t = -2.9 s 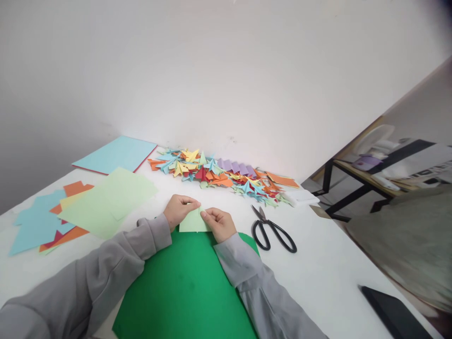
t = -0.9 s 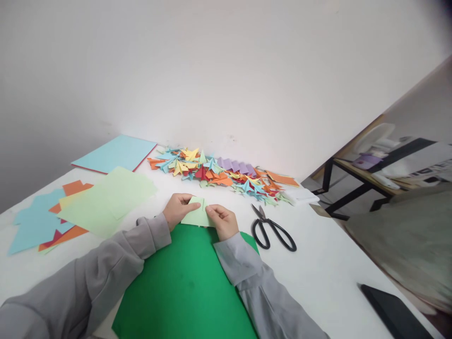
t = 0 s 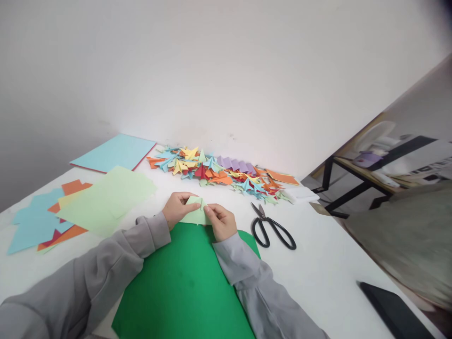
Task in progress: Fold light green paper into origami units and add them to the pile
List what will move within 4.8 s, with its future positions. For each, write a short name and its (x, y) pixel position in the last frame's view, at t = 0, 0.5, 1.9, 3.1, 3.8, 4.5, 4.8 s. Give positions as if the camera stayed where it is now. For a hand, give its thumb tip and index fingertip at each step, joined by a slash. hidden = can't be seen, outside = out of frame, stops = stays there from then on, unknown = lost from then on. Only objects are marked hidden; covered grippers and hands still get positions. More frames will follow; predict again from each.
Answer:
folded light green origami paper: (196, 213) (195, 215) (193, 219) (192, 221) (192, 221) (191, 216) (194, 215)
left hand: (203, 205)/(202, 201) (204, 206)/(203, 199) (204, 205)/(202, 207) (204, 203)/(197, 210) (204, 205)/(199, 210) (202, 201)/(195, 204) (202, 200)/(196, 203)
right hand: (205, 207)/(201, 210) (205, 207)/(201, 213) (202, 210)/(201, 217) (200, 211)/(199, 219) (201, 211)/(200, 219) (203, 207)/(212, 227) (206, 205)/(211, 226)

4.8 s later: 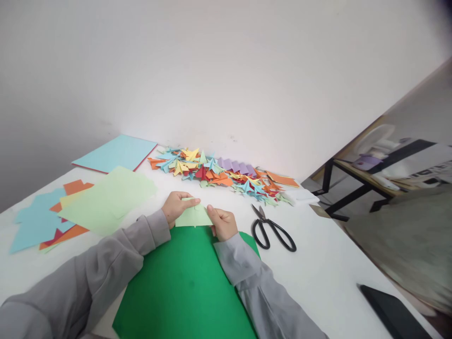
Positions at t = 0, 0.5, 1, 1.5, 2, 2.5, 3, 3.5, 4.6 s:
folded light green origami paper: (194, 216) (197, 222) (197, 220) (201, 221) (203, 219) (204, 220) (204, 221) (203, 219) (202, 225)
left hand: (202, 201)/(197, 203) (205, 209)/(203, 198) (204, 210)/(205, 200) (206, 213)/(204, 202) (204, 207)/(206, 199) (201, 207)/(211, 207) (206, 212)/(207, 208) (206, 210)/(206, 210) (207, 216)/(204, 214)
right hand: (207, 206)/(211, 226) (212, 203)/(210, 222) (203, 210)/(209, 222) (205, 208)/(207, 216) (207, 207)/(206, 207) (208, 206)/(206, 207) (208, 206)/(206, 206) (209, 206)/(207, 207) (205, 209)/(206, 211)

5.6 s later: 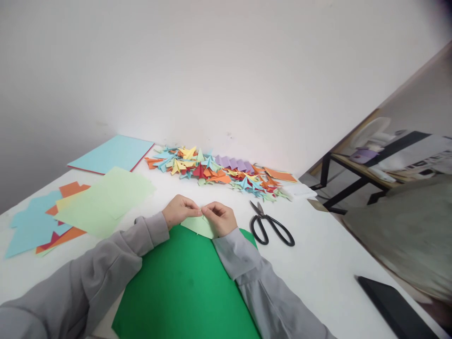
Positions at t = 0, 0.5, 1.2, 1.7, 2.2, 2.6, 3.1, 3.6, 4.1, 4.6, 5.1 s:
folded light green origami paper: (199, 225) (198, 226) (201, 224) (202, 223) (205, 217) (206, 214) (206, 217) (205, 217) (201, 224) (202, 223) (205, 217)
left hand: (204, 214)/(202, 214) (204, 214)/(201, 217) (206, 213)/(202, 214) (206, 211)/(201, 216) (207, 206)/(198, 216) (198, 195)/(190, 207) (205, 208)/(197, 216) (205, 207)/(185, 211) (207, 215)/(192, 218) (207, 214)/(187, 215) (204, 206)/(186, 213)
right hand: (201, 209)/(203, 212) (202, 207)/(206, 215) (203, 206)/(206, 214) (205, 205)/(207, 212) (212, 200)/(215, 210) (214, 199)/(218, 209) (211, 201)/(215, 210) (212, 200)/(216, 209) (202, 206)/(206, 213) (205, 204)/(207, 212) (210, 200)/(213, 208)

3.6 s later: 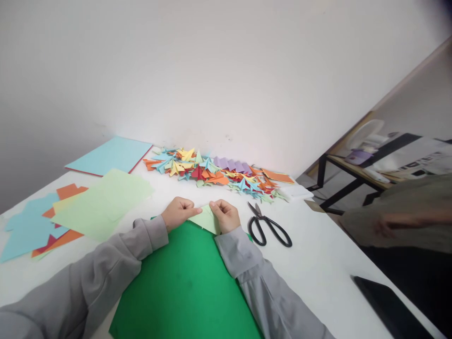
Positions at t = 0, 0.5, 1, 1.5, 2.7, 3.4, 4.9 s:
folded light green origami paper: (205, 218) (200, 226) (202, 224) (204, 218) (195, 218) (193, 223) (195, 225)
left hand: (204, 209)/(184, 213) (207, 217)/(192, 219) (206, 215)/(187, 217) (203, 207)/(186, 215) (202, 207)/(198, 209) stops
right hand: (211, 202)/(215, 211) (202, 208)/(206, 215) (204, 206)/(207, 213) (210, 202)/(212, 210) (201, 209)/(206, 217) (197, 215)/(200, 221) (200, 211)/(209, 224)

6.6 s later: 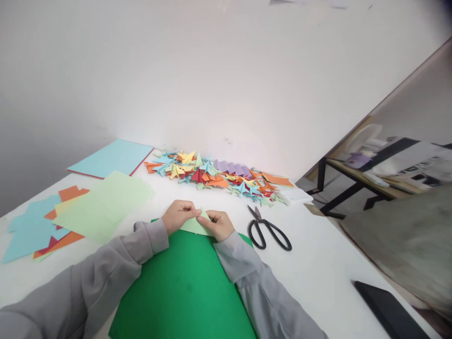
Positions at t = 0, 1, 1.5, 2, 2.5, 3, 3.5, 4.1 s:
folded light green origami paper: (195, 225) (196, 225) (200, 221) (202, 222) (204, 222) (196, 228) (194, 231) (194, 232)
right hand: (196, 219)/(203, 226) (197, 216)/(205, 224) (201, 214)/(202, 218) (202, 211)/(203, 214) (204, 209)/(204, 212) (197, 219)/(200, 223) (195, 222)/(199, 228) (195, 220)/(210, 231)

